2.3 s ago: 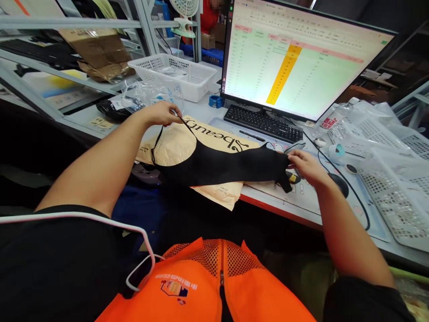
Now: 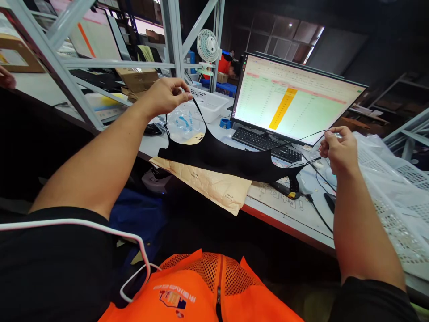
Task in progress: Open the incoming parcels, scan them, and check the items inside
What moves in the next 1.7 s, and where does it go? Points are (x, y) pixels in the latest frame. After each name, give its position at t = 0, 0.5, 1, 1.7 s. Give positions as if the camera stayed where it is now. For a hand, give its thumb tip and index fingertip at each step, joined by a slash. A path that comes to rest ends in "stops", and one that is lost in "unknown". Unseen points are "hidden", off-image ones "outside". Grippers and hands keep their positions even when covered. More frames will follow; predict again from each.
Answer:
black bra: (228, 159) (228, 162) (214, 161) (220, 134)
left hand: (192, 97)/(189, 96) (203, 112)/(197, 112) (230, 177)/(228, 151) (233, 153)/(203, 119)
right hand: (324, 134)/(330, 133) (292, 138)/(297, 140) (244, 167)/(245, 156) (238, 130)/(228, 118)

